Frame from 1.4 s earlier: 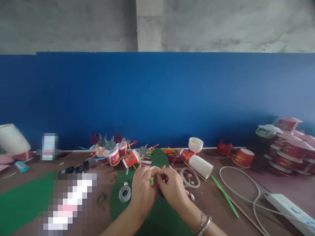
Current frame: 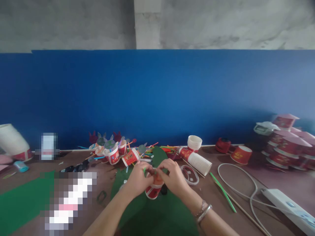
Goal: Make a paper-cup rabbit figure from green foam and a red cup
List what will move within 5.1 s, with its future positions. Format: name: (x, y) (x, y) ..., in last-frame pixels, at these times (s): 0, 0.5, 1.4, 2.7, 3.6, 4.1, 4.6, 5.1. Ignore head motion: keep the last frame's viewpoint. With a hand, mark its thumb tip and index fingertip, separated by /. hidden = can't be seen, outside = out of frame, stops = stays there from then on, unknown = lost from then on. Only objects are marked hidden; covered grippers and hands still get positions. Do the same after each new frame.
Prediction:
red paper cup with straw limbs: (154, 186) (138, 172) (148, 187) (147, 192) (148, 192) (148, 189) stops
dark green foam circle: hidden hidden (152, 161) (149, 168) (149, 167) (149, 164) stops
left hand: (152, 176)/(153, 177) (137, 161)/(136, 162) (148, 172)/(150, 170) (148, 177)/(151, 173) (151, 174)/(152, 171) (151, 170)/(151, 167) (151, 170)/(152, 168) (151, 170)/(153, 163)
right hand: (159, 168)/(158, 173) (158, 181)/(155, 178) (155, 159)/(155, 160) (151, 165)/(151, 166) (151, 165)/(151, 167) (152, 167)/(155, 172) (153, 168)/(158, 173) (153, 169)/(153, 170)

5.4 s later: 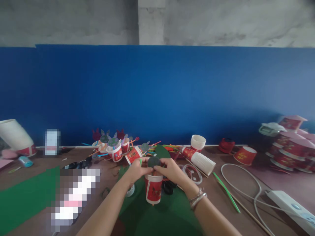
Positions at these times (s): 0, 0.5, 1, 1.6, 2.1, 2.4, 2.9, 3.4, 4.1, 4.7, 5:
red paper cup with straw limbs: (154, 189) (155, 188) (155, 187) (153, 189) (153, 187) (153, 188) (152, 190) (153, 190) (140, 169) (133, 169) (138, 185)
dark green foam circle: (154, 163) (156, 165) (155, 162) (154, 164) (154, 162) (155, 163) (155, 163) (155, 163) (137, 150) (132, 150) (143, 164)
dark green foam ear: hidden hidden hidden hidden hidden hidden hidden hidden (160, 192) (160, 192) (158, 183)
left hand: (155, 171)/(156, 163) (158, 172)/(156, 172) (156, 169)/(157, 166) (156, 167)/(156, 167) (156, 169)/(156, 168) (156, 169)/(154, 171) (155, 167)/(156, 169) (156, 167)/(156, 168) (140, 152)/(139, 151) (133, 150)/(132, 149) (141, 163)/(139, 161)
right hand: (156, 167)/(156, 170) (158, 169)/(159, 172) (158, 168)/(159, 170) (158, 168)/(158, 170) (158, 168)/(158, 169) (159, 169)/(158, 171) (158, 170)/(158, 173) (158, 169)/(158, 173) (163, 169)/(160, 171) (162, 185)/(156, 183) (161, 195)/(156, 195)

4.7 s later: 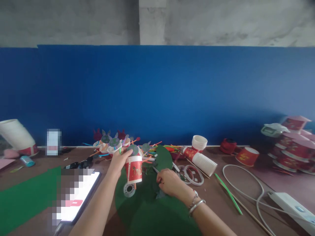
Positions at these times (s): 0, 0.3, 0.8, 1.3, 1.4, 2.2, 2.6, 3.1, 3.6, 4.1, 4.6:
red paper cup with straw limbs: (134, 170) (139, 186) (148, 187) (146, 194) stops
dark green foam circle: (133, 151) (144, 164) (144, 169) (150, 171) stops
dark green foam ear: (160, 193) (159, 184) (156, 170) (159, 168) (160, 167) (162, 170) (160, 168) (158, 165) (157, 166) (152, 159) (156, 162)
white double-sided tape roll: (194, 175) (194, 175) (194, 175) (194, 175) (194, 175) (169, 160) (167, 159) (163, 161) (165, 165) (178, 170) (188, 170)
left hand: (135, 150)/(133, 149) (142, 163)/(140, 161) (142, 170)/(141, 167) (160, 173)/(159, 171) (160, 171)/(159, 173) (163, 173)/(165, 176) (161, 169)/(162, 171) (156, 166)/(158, 166) (156, 167)/(159, 166) (153, 157)/(151, 156) (157, 161)/(156, 162)
right hand: (163, 185)/(157, 184) (162, 196)/(157, 196) (159, 181)/(159, 182) (161, 167)/(161, 169) (162, 166)/(162, 168) (170, 164)/(169, 169) (167, 164)/(166, 169) (163, 167)/(165, 176) (161, 167)/(168, 175) (182, 170)/(180, 171) (159, 162)/(162, 167)

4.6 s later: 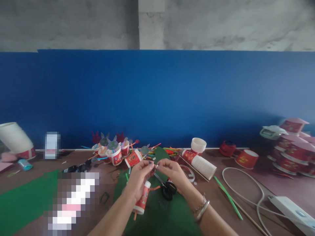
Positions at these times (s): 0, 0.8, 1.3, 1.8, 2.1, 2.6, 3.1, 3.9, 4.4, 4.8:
left hand: (156, 164)/(154, 165) (152, 162)/(152, 162) (153, 163)/(153, 163) (156, 164)/(155, 165) (154, 163)/(154, 165) (156, 165)/(155, 169) (156, 167)/(157, 172) (153, 168)/(155, 170) stops

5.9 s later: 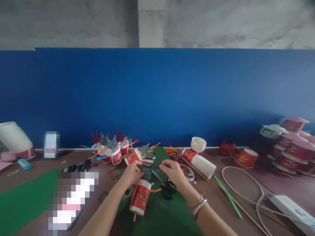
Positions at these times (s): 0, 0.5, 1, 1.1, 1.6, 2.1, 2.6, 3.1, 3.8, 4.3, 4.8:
red paper cup with straw limbs: (140, 197) (150, 207) (150, 207) (150, 207) (152, 209) (148, 206) (138, 198) (137, 199) (137, 210) (138, 213) (138, 213)
dark green foam circle: (146, 174) (157, 180) (157, 180) (157, 180) (158, 182) (155, 180) (141, 173) (142, 174) (143, 183) (145, 185) (145, 185)
dark green foam ear: (157, 167) (155, 168) (155, 168) (155, 168) (155, 169) (154, 168) (140, 163) (141, 164) (142, 173) hidden hidden
dark green foam ear: (161, 204) hidden hidden hidden hidden hidden hidden hidden (161, 197) (155, 173) (154, 171)
left hand: (142, 173)/(142, 166) (152, 177)/(153, 164) (152, 178)/(153, 164) (152, 178)/(153, 164) (153, 178)/(154, 170) (153, 174)/(153, 171) (141, 167)/(139, 170) (143, 169)/(141, 167) (140, 179)/(141, 172) (151, 176)/(152, 168) (156, 171)/(152, 176)
right hand: (161, 165)/(160, 169) (160, 167)/(159, 169) (159, 168)/(158, 170) (159, 168)/(158, 170) (159, 174)/(157, 167) (158, 170)/(158, 165) (163, 190)/(159, 190) (163, 195)/(161, 196) (166, 194)/(160, 194) (159, 176)/(158, 177) (179, 168)/(178, 171)

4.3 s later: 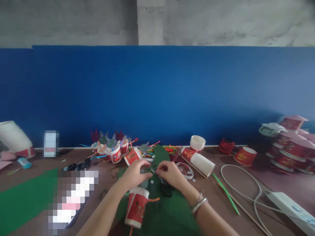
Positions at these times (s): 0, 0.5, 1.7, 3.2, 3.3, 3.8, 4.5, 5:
dark green foam ear: (154, 171) (153, 169) (155, 165) (152, 162) (152, 162) (155, 163) (153, 165) (152, 165)
white double-sided tape roll: (185, 171) (184, 170) (161, 162) (179, 173) (178, 173) (186, 173) stops
left hand: (150, 174)/(151, 166) (155, 169)/(151, 174) (156, 167)/(158, 162) (149, 158)/(155, 162) (150, 158)/(156, 163) (154, 166)/(157, 164) (152, 161)/(155, 157) (151, 162)/(148, 165)
right hand: (158, 174)/(157, 175) (178, 166)/(177, 169) (162, 167)/(162, 170) (180, 169)/(180, 172) (175, 166)/(174, 170) (159, 163)/(162, 168) (158, 167)/(158, 163) (156, 165)/(157, 169)

